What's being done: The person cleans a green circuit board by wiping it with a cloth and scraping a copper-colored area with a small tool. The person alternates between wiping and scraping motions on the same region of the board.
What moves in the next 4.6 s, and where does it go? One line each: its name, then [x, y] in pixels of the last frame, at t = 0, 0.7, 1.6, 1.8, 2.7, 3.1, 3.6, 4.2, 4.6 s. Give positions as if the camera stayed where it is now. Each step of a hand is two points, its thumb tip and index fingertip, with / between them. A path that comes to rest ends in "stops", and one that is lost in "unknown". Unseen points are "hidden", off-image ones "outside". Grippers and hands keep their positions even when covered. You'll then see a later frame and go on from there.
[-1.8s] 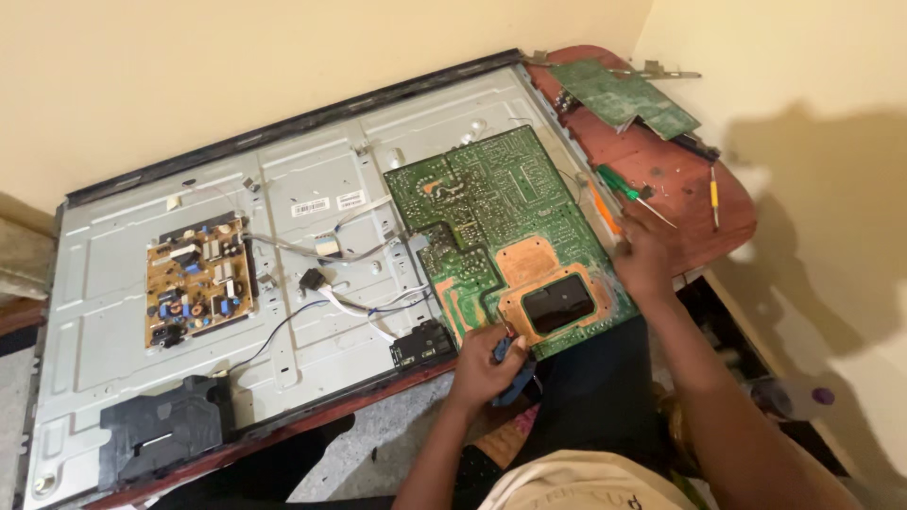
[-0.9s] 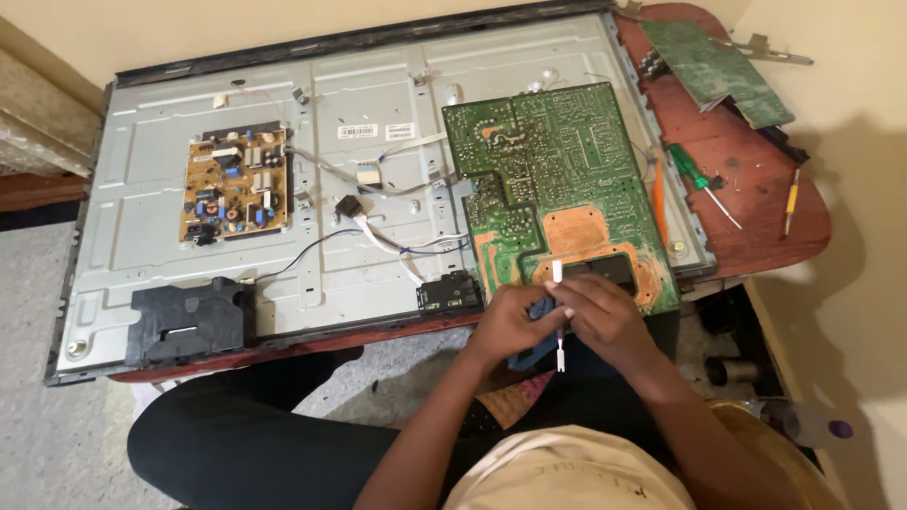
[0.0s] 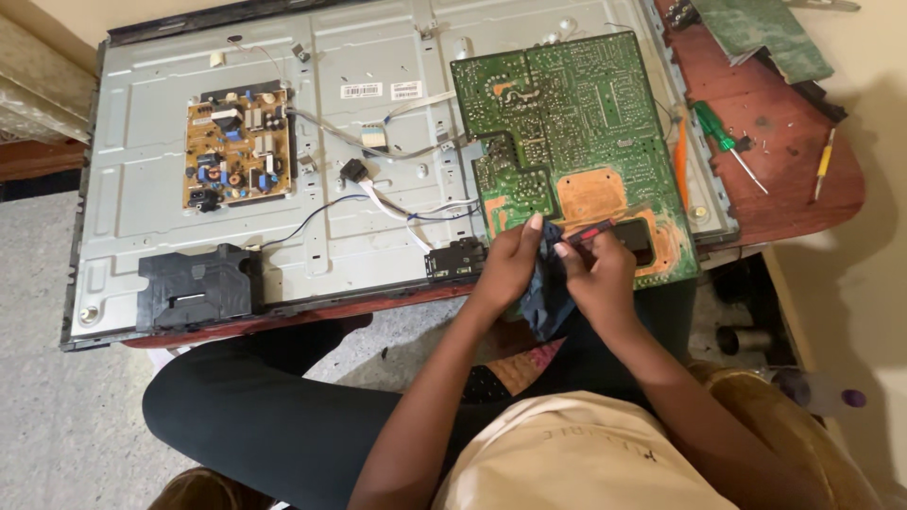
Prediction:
red-handled metal scraper tool: [587, 232] [656, 200] [681, 143] [676, 134] [655, 138] [655, 136] [661, 134] [658, 132] [653, 133]
left hand: [535, 221]/[538, 247] [550, 224]/[540, 254] [560, 232]/[544, 253] stops
right hand: [561, 244]/[570, 239] [635, 198]/[640, 193] [647, 157]/[651, 146] [644, 151]/[647, 140] [627, 155]/[637, 140] [623, 155]/[631, 145] [628, 151]/[638, 141] [625, 154]/[632, 144] [624, 153]/[628, 139]

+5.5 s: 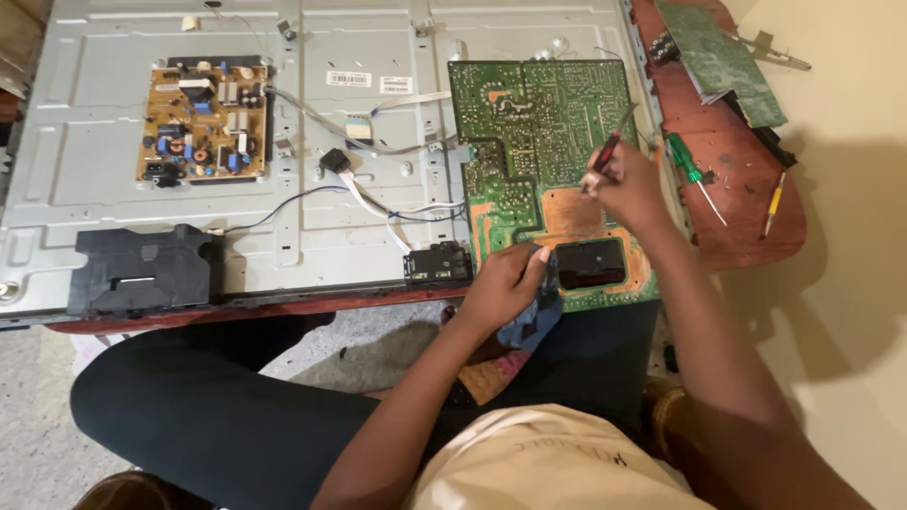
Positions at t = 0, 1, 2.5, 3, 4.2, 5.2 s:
red-handled metal scraper tool: [607, 152] [600, 159] [581, 271] [567, 287] hidden hidden
blue cloth: [534, 312] [532, 314] [518, 326] [528, 334] stops
orange toothbrush: [659, 153] [659, 153] [659, 153] [659, 153] [686, 176] [534, 163]
left hand: [545, 253]/[533, 268] [547, 253]/[531, 268] [543, 241]/[530, 269] [557, 251]/[542, 277] [550, 263]/[550, 247] [545, 266]/[529, 212]
right hand: [587, 179]/[592, 166] [584, 185]/[585, 172] [547, 281]/[552, 268] [592, 272]/[565, 280] [671, 195]/[675, 187] [552, 200]/[554, 179]

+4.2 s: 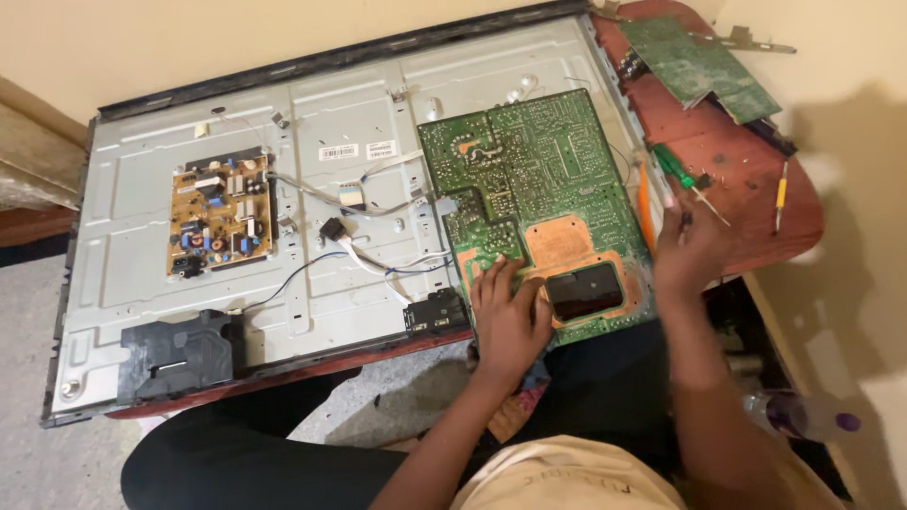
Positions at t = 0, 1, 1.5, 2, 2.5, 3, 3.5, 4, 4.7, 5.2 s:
orange toothbrush: [645, 201] [473, 220] stops
left hand: [538, 297]/[537, 281] [537, 299]/[509, 250] [545, 316]/[545, 280] [544, 312]/[544, 281] [544, 310]/[546, 283] [544, 309]/[542, 268] [539, 297]/[526, 257] [539, 295]/[517, 247] stops
right hand: [656, 209]/[659, 200] [529, 236]/[528, 216] [560, 258]/[558, 251] [564, 251]/[568, 249] stops

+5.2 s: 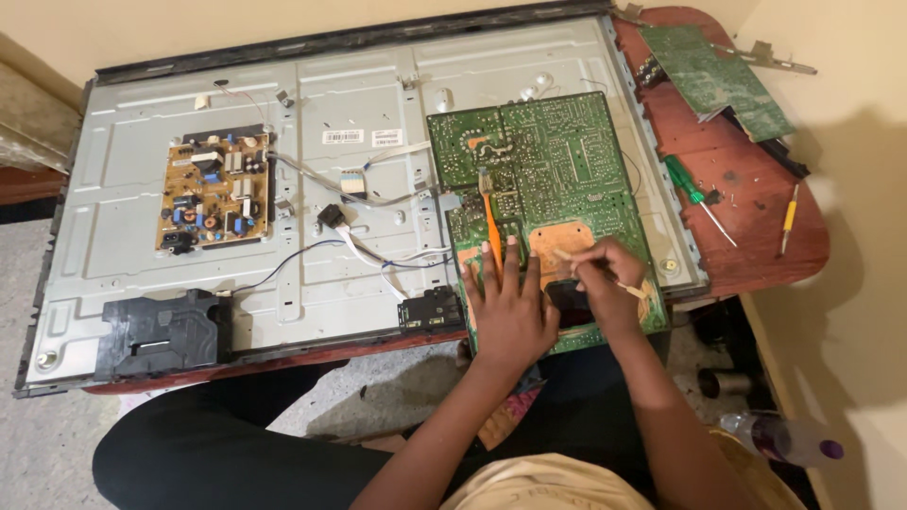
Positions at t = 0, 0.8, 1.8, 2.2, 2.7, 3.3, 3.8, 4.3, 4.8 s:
red-handled metal scraper tool: [599, 273] [597, 274] [602, 263] [598, 263] [615, 263] [609, 262] [603, 262] [596, 262] [597, 242]
right hand: [576, 259]/[578, 258] [574, 259]/[577, 258] [577, 252]/[579, 245] [570, 251]/[573, 247] [593, 244]/[605, 236] [587, 246]/[594, 239] [584, 245]/[588, 241] [573, 238]/[580, 233] [566, 232]/[578, 233]

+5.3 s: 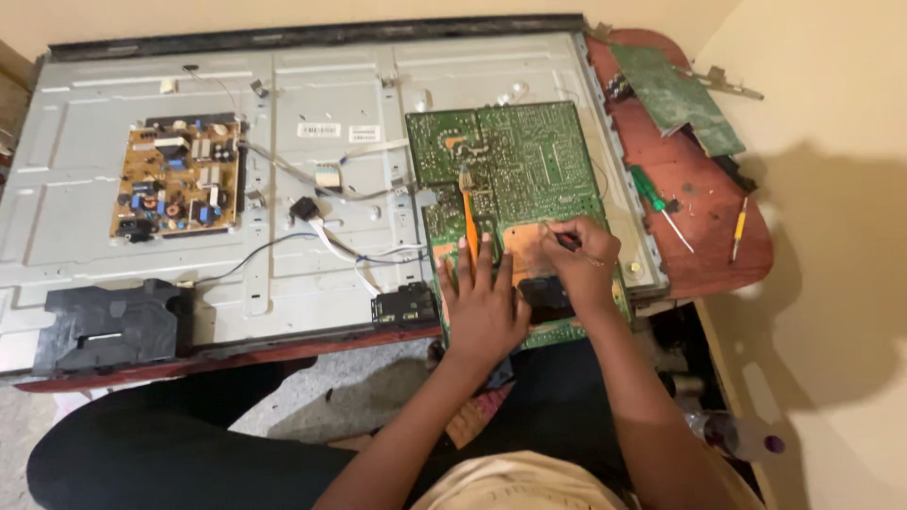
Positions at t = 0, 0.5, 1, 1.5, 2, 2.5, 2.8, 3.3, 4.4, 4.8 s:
red-handled metal scraper tool: [570, 242] [568, 244] [569, 251] [570, 254] [575, 250] [570, 271] [571, 271] [572, 271] [572, 271] [578, 265]
right hand: [547, 236]/[557, 232] [544, 233]/[554, 231] [544, 233]/[556, 231] [544, 251]/[555, 248] [549, 246]/[552, 241] [547, 261]/[549, 246] [547, 263]/[551, 256] [547, 260]/[549, 253] [550, 258]/[554, 254] [555, 258]/[560, 246]

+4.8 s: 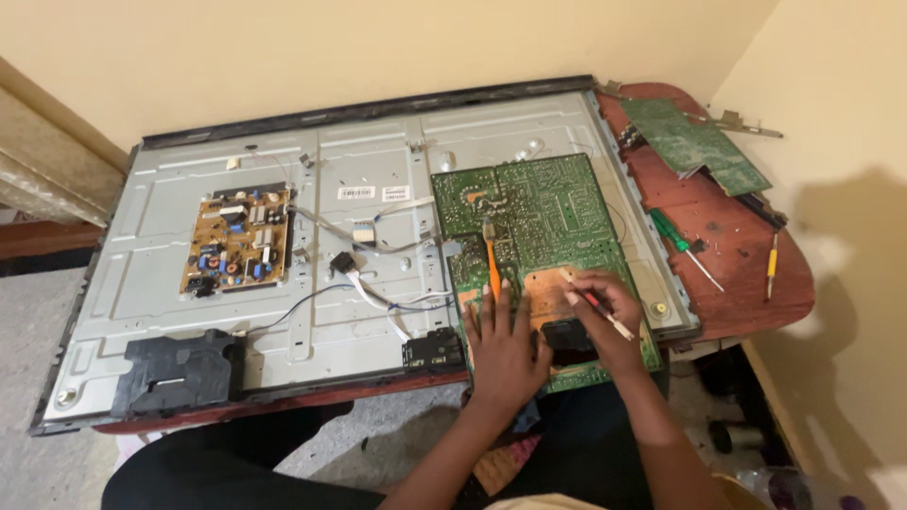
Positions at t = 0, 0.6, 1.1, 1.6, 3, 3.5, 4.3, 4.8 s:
red-handled metal scraper tool: [598, 306] [592, 351] [586, 341] hidden [520, 342] [516, 348] [489, 332] [524, 343]
left hand: [541, 340]/[522, 297] [523, 330]/[515, 289] [541, 328]/[517, 290] [540, 336]/[530, 296] [532, 311]/[527, 307] stops
right hand: [575, 300]/[579, 288] [561, 348]/[561, 351] [560, 345]/[561, 336] [561, 333]/[552, 298] [553, 320]/[563, 278] stops

